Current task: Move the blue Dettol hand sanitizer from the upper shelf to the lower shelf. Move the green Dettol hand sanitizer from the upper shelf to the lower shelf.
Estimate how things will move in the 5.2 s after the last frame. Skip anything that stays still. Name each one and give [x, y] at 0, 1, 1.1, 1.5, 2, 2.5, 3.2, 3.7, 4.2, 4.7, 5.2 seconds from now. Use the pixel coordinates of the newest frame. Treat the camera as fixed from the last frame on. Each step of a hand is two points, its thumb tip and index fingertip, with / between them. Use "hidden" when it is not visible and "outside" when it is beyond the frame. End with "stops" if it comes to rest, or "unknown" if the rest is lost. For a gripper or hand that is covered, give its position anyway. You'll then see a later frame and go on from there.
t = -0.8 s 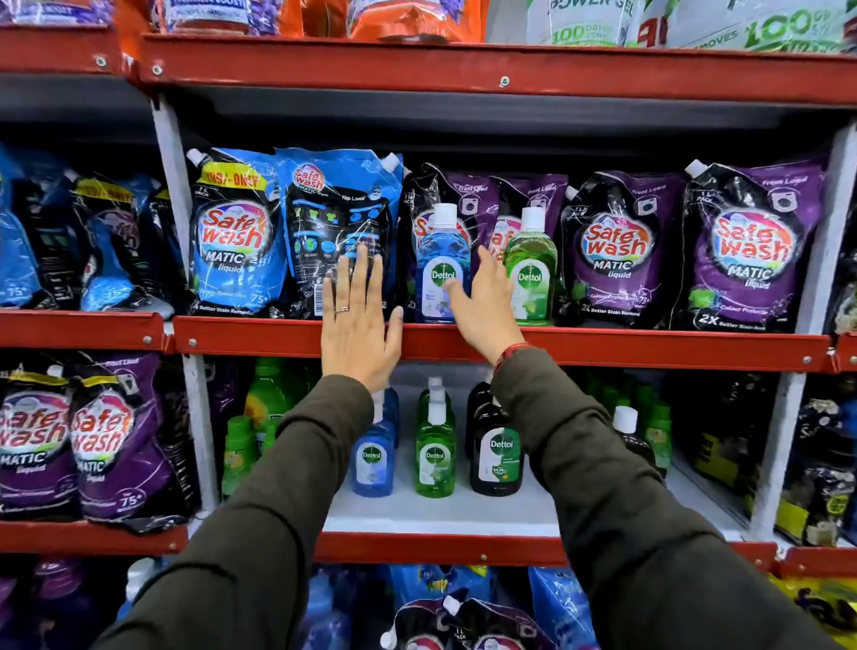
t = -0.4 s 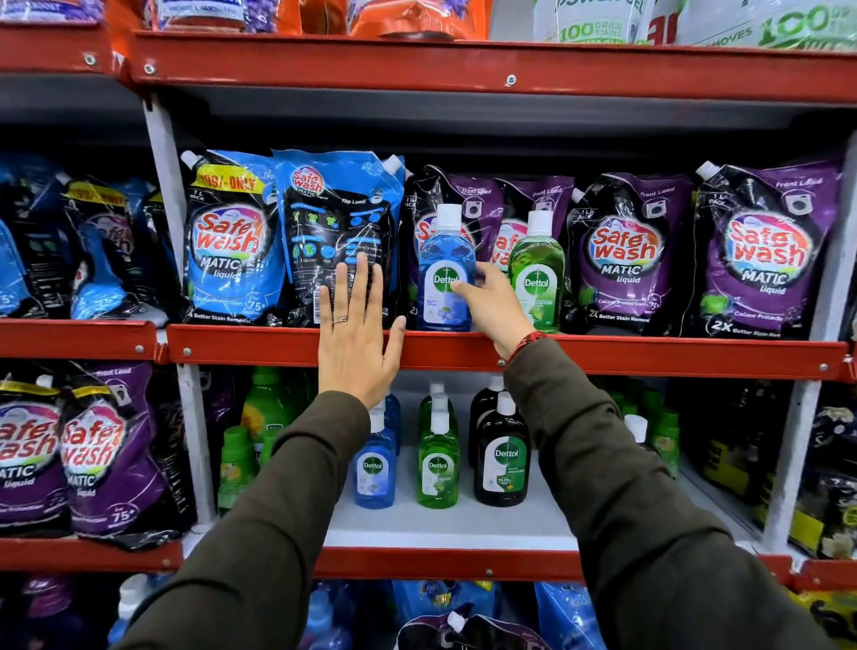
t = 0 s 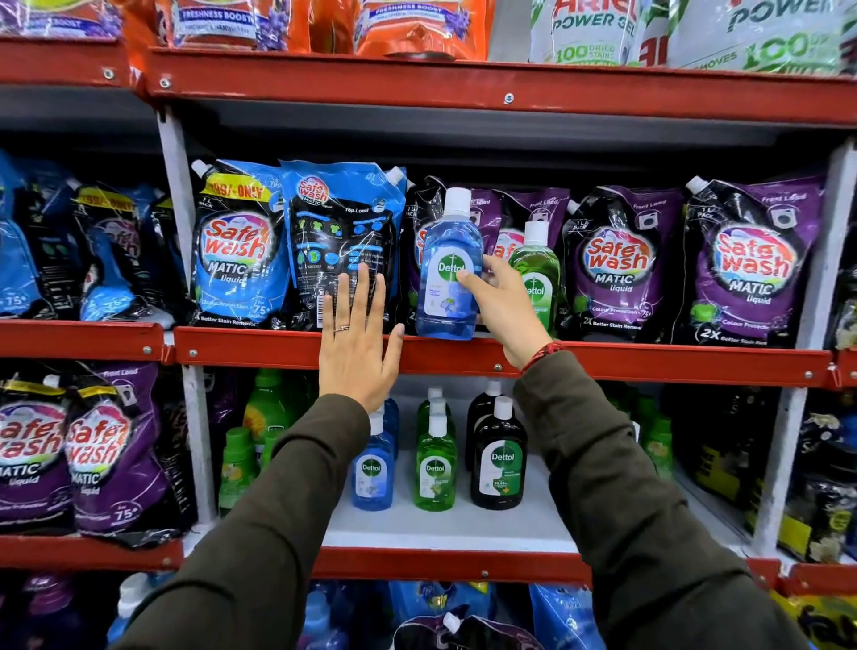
blue Dettol bottle: [450, 271] [389, 480] [384, 480] [373, 486] stops
green Dettol bottle: [536, 280] [536, 280] [536, 280] [536, 280] [536, 280] [536, 280] [531, 286] [536, 269] [517, 361] [467, 471] [439, 488]
left hand: [397, 325]/[374, 278] [360, 534]/[338, 517] [359, 536]/[337, 517] [361, 538]/[334, 507] [361, 536]/[332, 500] [440, 445]/[416, 396] [464, 349]/[446, 317] [464, 349]/[447, 305] [441, 422]/[429, 370] [435, 540]/[420, 496] [438, 565]/[409, 519]
right hand: [462, 272]/[466, 261] [397, 490]/[403, 468] [395, 492]/[403, 471] [382, 494]/[389, 476] [401, 492]/[412, 462] [481, 426]/[492, 391] [541, 294]/[549, 279] [549, 272]/[562, 256] [532, 364]/[538, 340] [478, 475]/[485, 451] [451, 494]/[457, 475]

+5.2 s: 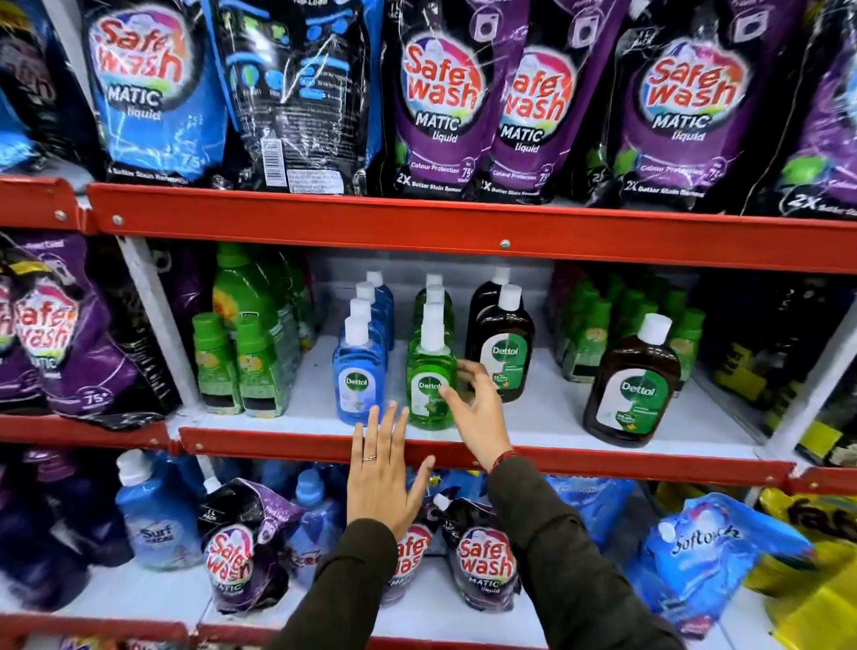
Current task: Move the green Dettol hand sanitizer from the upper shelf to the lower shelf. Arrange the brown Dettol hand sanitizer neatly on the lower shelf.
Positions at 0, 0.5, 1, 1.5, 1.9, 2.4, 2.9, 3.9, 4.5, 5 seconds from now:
brown Dettol bottle: [633, 386] [633, 386] [640, 388] [636, 391] [562, 373] [509, 379] stops
left hand: [428, 456]/[399, 411] [430, 457]/[399, 411] [432, 453]/[399, 412] [433, 451]/[399, 415] [431, 453]/[399, 413] [429, 455]/[399, 411] [513, 424]/[482, 375] [489, 395]/[476, 375] [415, 376]/[408, 371] [397, 393]/[394, 372]
right hand: [444, 389]/[452, 369] [456, 386]/[464, 366] [618, 380]/[680, 366] [626, 403]/[648, 383] [555, 387]/[572, 361] [512, 396]/[523, 370] [539, 378]/[555, 362] [532, 389]/[548, 373] [449, 391]/[452, 377] [454, 393]/[446, 384]

